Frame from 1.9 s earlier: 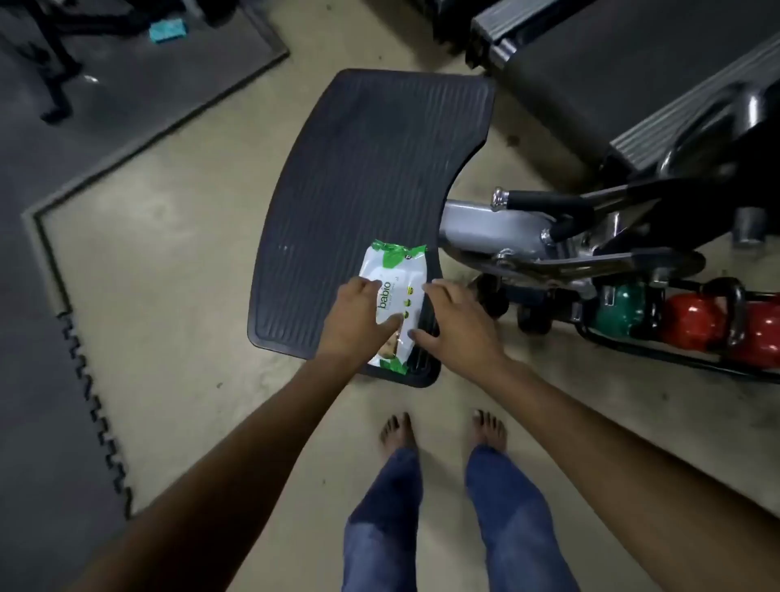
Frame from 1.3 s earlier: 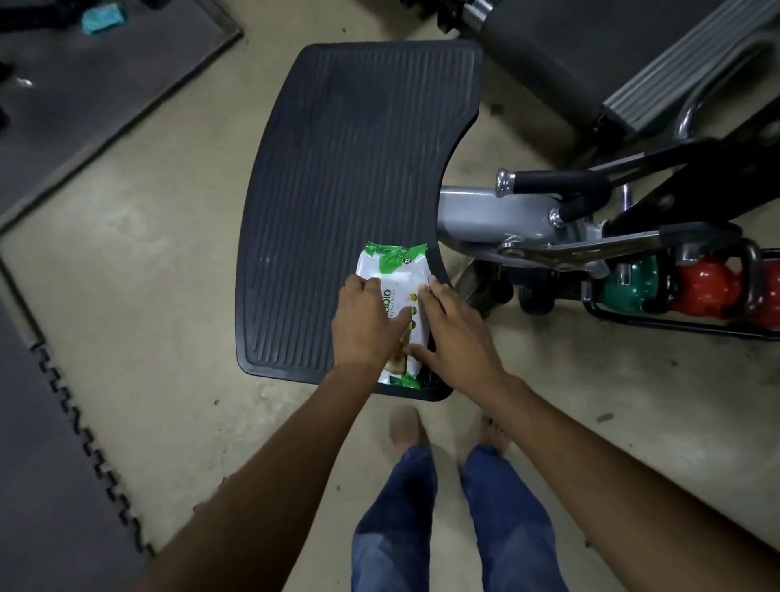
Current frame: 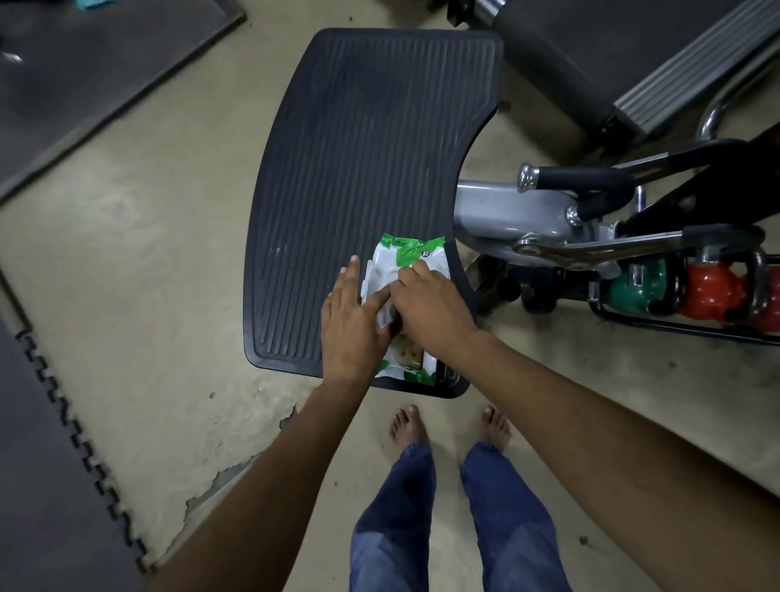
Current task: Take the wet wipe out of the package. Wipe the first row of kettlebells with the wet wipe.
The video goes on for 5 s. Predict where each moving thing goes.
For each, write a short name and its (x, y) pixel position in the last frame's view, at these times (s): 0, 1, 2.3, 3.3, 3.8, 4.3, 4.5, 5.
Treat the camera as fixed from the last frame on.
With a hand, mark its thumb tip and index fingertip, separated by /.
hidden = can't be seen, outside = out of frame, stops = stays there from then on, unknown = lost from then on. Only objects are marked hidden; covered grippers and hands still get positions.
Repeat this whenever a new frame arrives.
white wet wipe: hidden hidden (412, 306) hidden hidden hidden hidden outside
right hand: (408, 306)/(401, 297) (402, 300)/(404, 297) (428, 305)/(427, 313) unknown

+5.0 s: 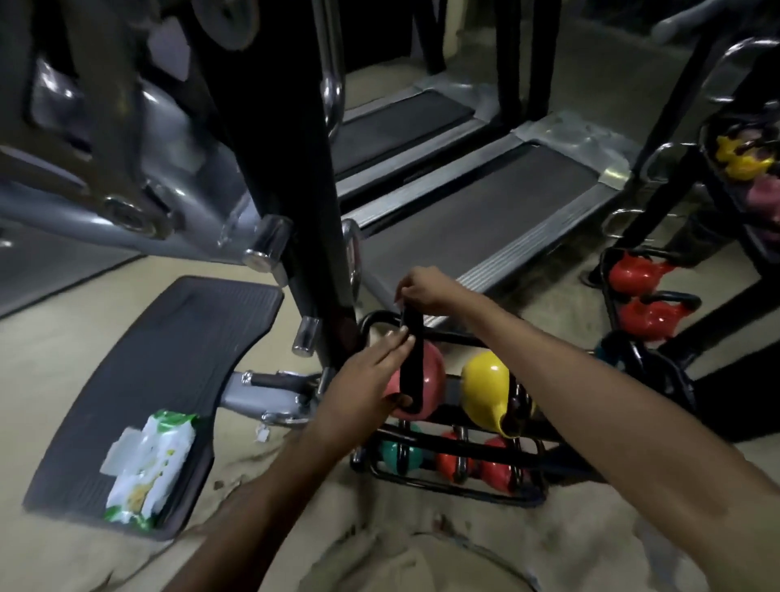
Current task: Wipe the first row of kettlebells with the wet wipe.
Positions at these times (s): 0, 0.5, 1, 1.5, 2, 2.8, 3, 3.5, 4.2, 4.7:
white wet wipe: (401, 303) (427, 322) (407, 295) (405, 298) (415, 328) (404, 308) (401, 303) (395, 322) (414, 322) (424, 321)
left hand: (406, 399)/(411, 331) (407, 399)/(410, 333) (407, 400)/(408, 335) (406, 395)/(407, 330) (406, 400)/(408, 335) (407, 411)/(409, 357) (409, 410)/(409, 354) (406, 411)/(410, 356) (411, 413)/(409, 357) (413, 419)/(407, 362)
right hand: (406, 296)/(405, 303) (424, 327)/(421, 318) (404, 296)/(406, 298) (409, 295)/(412, 302) (419, 326)/(406, 321) (397, 327)/(412, 331) (401, 301)/(404, 304) (413, 326)/(400, 329) (420, 332)/(413, 321) (430, 326)/(425, 325)

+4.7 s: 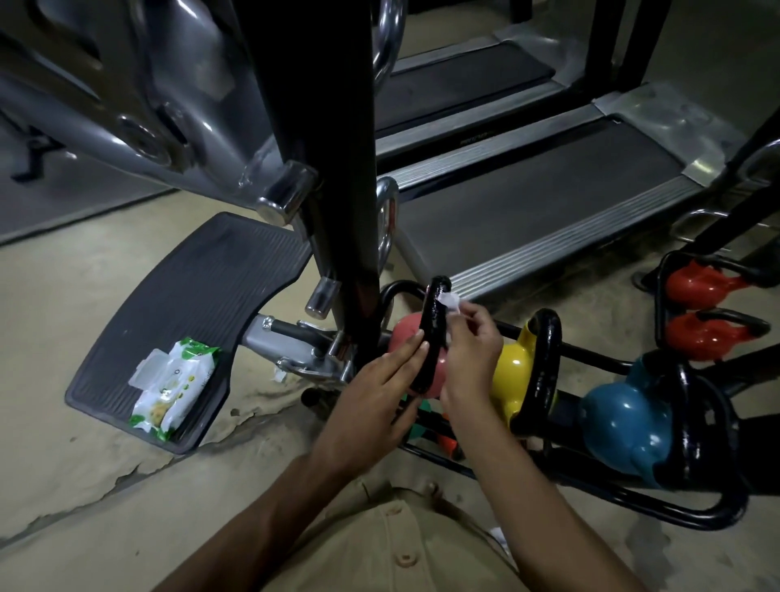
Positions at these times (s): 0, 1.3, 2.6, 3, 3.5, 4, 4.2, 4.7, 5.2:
white wet wipe: (450, 302) (430, 282) (418, 301) (427, 340) (427, 332) (430, 340) (413, 343) (405, 340) (431, 344)
left hand: (419, 400)/(423, 342) (405, 423)/(418, 363) (419, 434)/(413, 361) (422, 431)/(410, 362) (414, 427)/(404, 364) (409, 420)/(408, 364) (407, 418)/(409, 365) (406, 418)/(412, 372) (413, 420)/(406, 362)
right hand: (455, 308)/(449, 306) (410, 323)/(417, 319) (408, 339)/(417, 339) (449, 336)/(436, 330) (417, 331)/(424, 328) (437, 345)/(439, 338) (445, 340)/(433, 341) (409, 345)/(415, 339) (447, 348)/(434, 336)

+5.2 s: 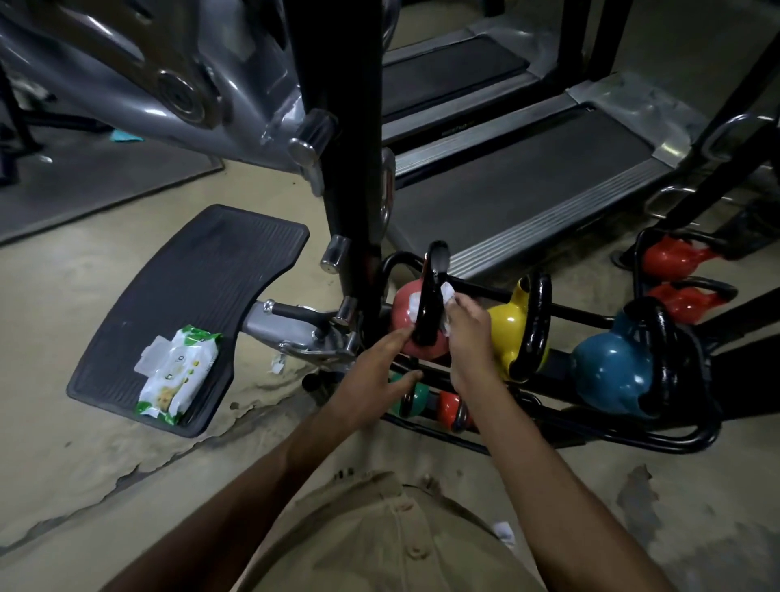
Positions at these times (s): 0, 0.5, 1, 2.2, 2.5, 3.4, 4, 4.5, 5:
white wet wipe: (434, 302) (424, 289) (425, 311) (406, 318) (417, 330) (445, 310) (421, 236) (425, 268) (443, 321)
left hand: (421, 370)/(412, 320) (421, 367)/(423, 332) (414, 367)/(418, 323) (397, 367)/(413, 330) (397, 367)/(418, 323) (408, 368)/(415, 318) (415, 337)/(414, 280) (423, 330)/(432, 277) (407, 306)/(432, 278)
right hand: (448, 303)/(436, 294) (420, 320)/(417, 306) (428, 330)/(421, 318) (417, 332)/(418, 329) (430, 341)/(420, 340) (447, 313)/(436, 301) (413, 261)/(430, 267) (447, 252)/(435, 268) (450, 326)/(433, 334)

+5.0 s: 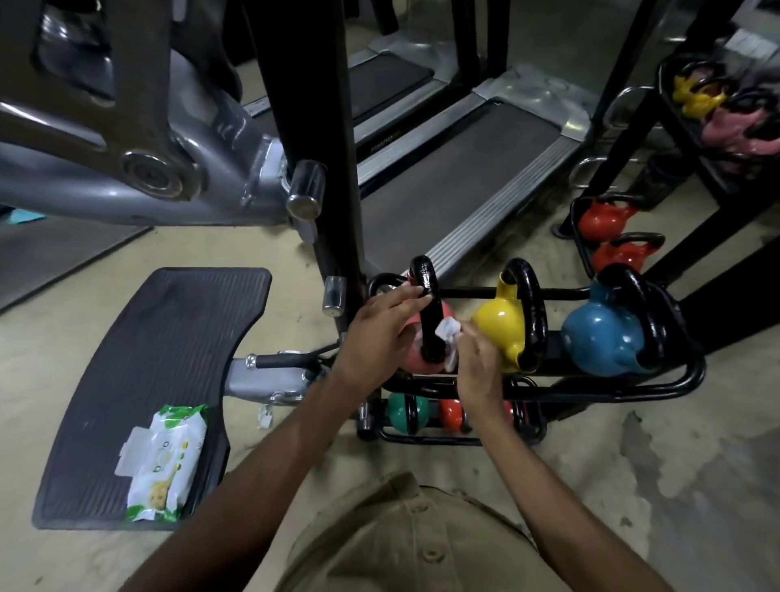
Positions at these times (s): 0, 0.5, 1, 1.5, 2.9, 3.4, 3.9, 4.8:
white wet wipe: (448, 333) (440, 328) (431, 289) (424, 254) (535, 245) (500, 269) hidden hidden
left hand: (409, 327)/(427, 294) (393, 337)/(421, 294) (426, 369)/(419, 332) (418, 364)/(420, 334) (530, 330)/(522, 278) (542, 329)/(534, 273) (542, 333)/(532, 278) (537, 339)/(531, 295)
right hand: (456, 336)/(443, 348) (439, 350)/(438, 324) (409, 283)/(421, 282) (422, 250)/(419, 265) (545, 243)/(535, 236) (507, 254)/(499, 265) (519, 287)/(510, 286) (499, 273)/(499, 272)

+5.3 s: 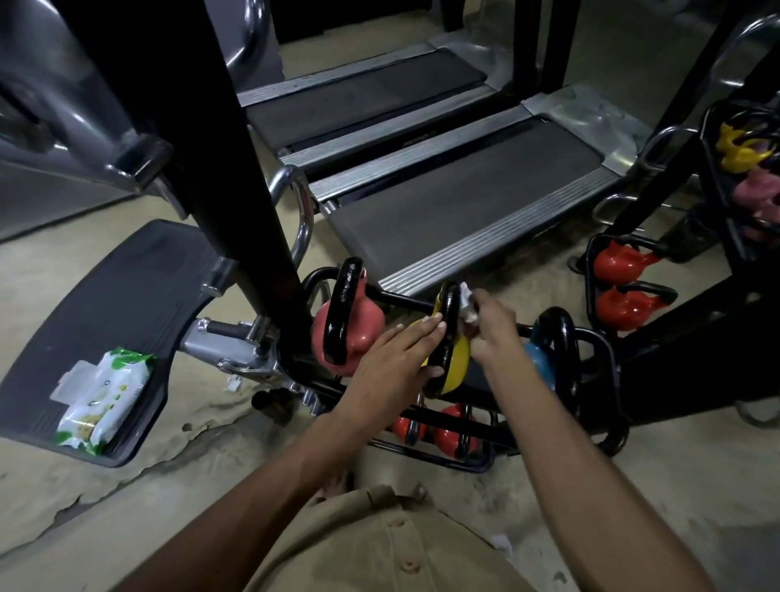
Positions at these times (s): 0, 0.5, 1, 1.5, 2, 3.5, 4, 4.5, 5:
white wet wipe: (467, 303) (461, 323) (434, 311) (431, 310) (432, 273) (452, 331) (427, 343) (442, 288) (443, 354)
left hand: (437, 368)/(440, 320) (431, 381)/(443, 332) (435, 387)/(443, 334) (424, 394)/(442, 333) (418, 406)/(432, 343) (438, 415)/(426, 347) (438, 417)/(422, 355) (426, 407)/(431, 360) (416, 408)/(426, 366)
right hand: (464, 300)/(464, 299) (463, 322)/(455, 309) (435, 303)/(437, 309) (452, 308)/(426, 309) (432, 297)/(437, 302) (445, 339)/(447, 328) (456, 341)/(443, 337) (420, 333)/(432, 331) (457, 353)/(447, 343)

